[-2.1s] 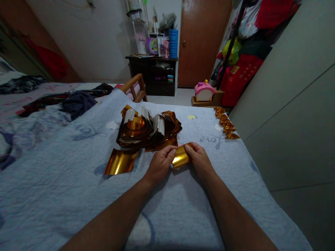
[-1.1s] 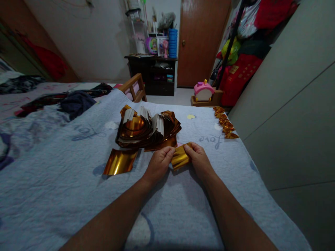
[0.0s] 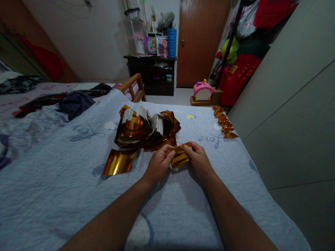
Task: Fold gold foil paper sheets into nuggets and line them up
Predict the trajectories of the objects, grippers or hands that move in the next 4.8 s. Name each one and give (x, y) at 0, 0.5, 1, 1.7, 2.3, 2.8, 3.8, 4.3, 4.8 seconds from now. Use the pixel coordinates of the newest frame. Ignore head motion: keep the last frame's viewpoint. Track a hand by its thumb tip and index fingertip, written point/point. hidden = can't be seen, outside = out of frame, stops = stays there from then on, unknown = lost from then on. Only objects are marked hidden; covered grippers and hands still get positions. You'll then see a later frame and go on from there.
left hand: (176, 152)/(177, 152) (176, 152)/(177, 153) (176, 151)/(176, 152) (176, 152)/(177, 153) (176, 151)/(176, 152) (175, 152)/(177, 152) (171, 157)/(173, 156) (171, 157)/(172, 157) (175, 162)/(179, 164)
right hand: (182, 145)/(181, 148) (182, 146)/(181, 147) (182, 146)/(181, 148) (182, 146)/(181, 148) (182, 146)/(181, 148) (182, 146)/(181, 149) (183, 151)/(183, 153) stops

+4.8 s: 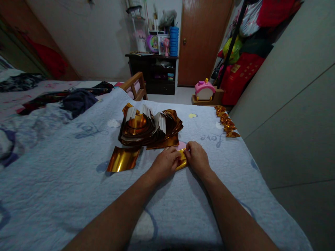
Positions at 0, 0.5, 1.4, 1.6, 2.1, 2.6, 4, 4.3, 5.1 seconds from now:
left hand: (178, 160)/(181, 162) (180, 165)/(181, 162) (179, 169)/(180, 162) (178, 169)/(180, 162) (181, 172)/(185, 158) (183, 170)/(187, 160) (180, 151)/(182, 154) (178, 148)/(179, 155) (180, 151)/(180, 152)
right hand: (187, 150)/(185, 150) (185, 155)/(185, 153) (189, 164)/(191, 149) (193, 162)/(194, 148) (197, 157)/(193, 145) (188, 168)/(181, 156) (190, 149)/(192, 153) (193, 145)/(194, 150) (189, 149)/(191, 149)

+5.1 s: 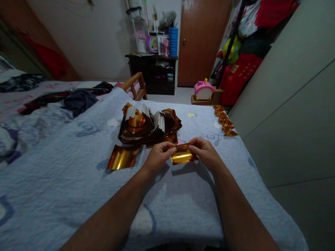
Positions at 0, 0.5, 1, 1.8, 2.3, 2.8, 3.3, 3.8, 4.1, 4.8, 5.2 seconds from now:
gold foil paper sheet: (183, 154) (181, 153) (183, 147) (183, 155) stops
left hand: (178, 149)/(178, 150) (178, 148)/(179, 148) (179, 151)/(183, 150) (177, 161)/(178, 162) (177, 163)/(178, 166) (179, 162)/(179, 166) (177, 162)/(177, 166) (174, 161)/(175, 165) (174, 161)/(175, 164) (173, 162)/(176, 163) (178, 164)/(182, 166)
right hand: (187, 147)/(189, 147) (190, 150)/(188, 149) (192, 152)/(188, 150) (191, 161)/(190, 165) (192, 162)/(192, 165) (191, 161)/(192, 165) (190, 159)/(191, 164) stops

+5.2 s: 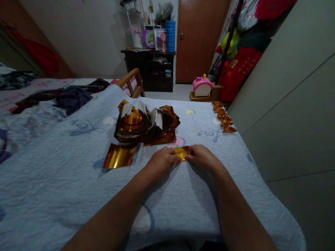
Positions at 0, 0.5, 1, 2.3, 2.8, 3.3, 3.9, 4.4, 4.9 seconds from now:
gold foil paper sheet: (182, 153) (181, 154) (181, 154) (179, 154) (180, 154) (181, 154) (180, 153) (178, 149) (180, 142)
left hand: (177, 161)/(180, 163) (175, 160)/(178, 161) (175, 160)/(176, 162) (175, 160)/(171, 161) (173, 160)/(171, 161) (173, 161)/(170, 161) (174, 161)/(175, 150) (179, 160)/(176, 138) (179, 154)/(176, 140)
right hand: (188, 157)/(188, 159) (189, 156)/(187, 159) (189, 156)/(186, 158) (179, 157)/(185, 155) (182, 158)/(189, 151) (193, 157)/(191, 143) (187, 158)/(191, 153) (188, 151)/(190, 148) (187, 146)/(188, 142)

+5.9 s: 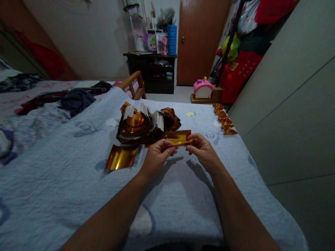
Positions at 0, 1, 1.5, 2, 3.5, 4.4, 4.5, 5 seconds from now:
left hand: (176, 148)/(174, 148) (175, 146)/(170, 149) (174, 146)/(170, 149) (174, 146)/(165, 141) (179, 151)/(176, 155) (176, 149)/(169, 156) (176, 149)/(169, 156) (177, 149)/(172, 155)
right hand: (186, 147)/(188, 141) (182, 146)/(187, 146) (183, 145)/(190, 138) (184, 144)/(189, 140) (178, 149)/(178, 149) (187, 144)/(189, 145) (188, 143)/(190, 144) (193, 139)/(190, 141)

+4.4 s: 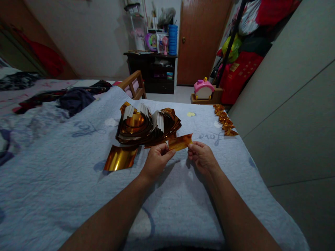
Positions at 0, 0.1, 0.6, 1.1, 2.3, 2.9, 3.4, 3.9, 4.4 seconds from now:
gold foil paper sheet: (180, 143) (179, 143) (180, 143) (179, 146) (180, 150) (180, 150) (179, 145) (179, 140) (178, 142)
left hand: (176, 150)/(170, 157) (176, 150)/(170, 157) (177, 151)/(173, 156) (178, 150)/(178, 148) (177, 149)/(178, 145) (177, 146)/(178, 146) (176, 146)/(174, 145) (179, 151)/(177, 145) (177, 149)/(170, 139)
right hand: (187, 145)/(190, 147) (188, 144)/(191, 146) (194, 140)/(190, 142) (184, 148)/(186, 145) (183, 147)/(183, 148) (182, 149)/(179, 144) (185, 150)/(184, 145) (176, 149)/(178, 144) (187, 145)/(186, 148)

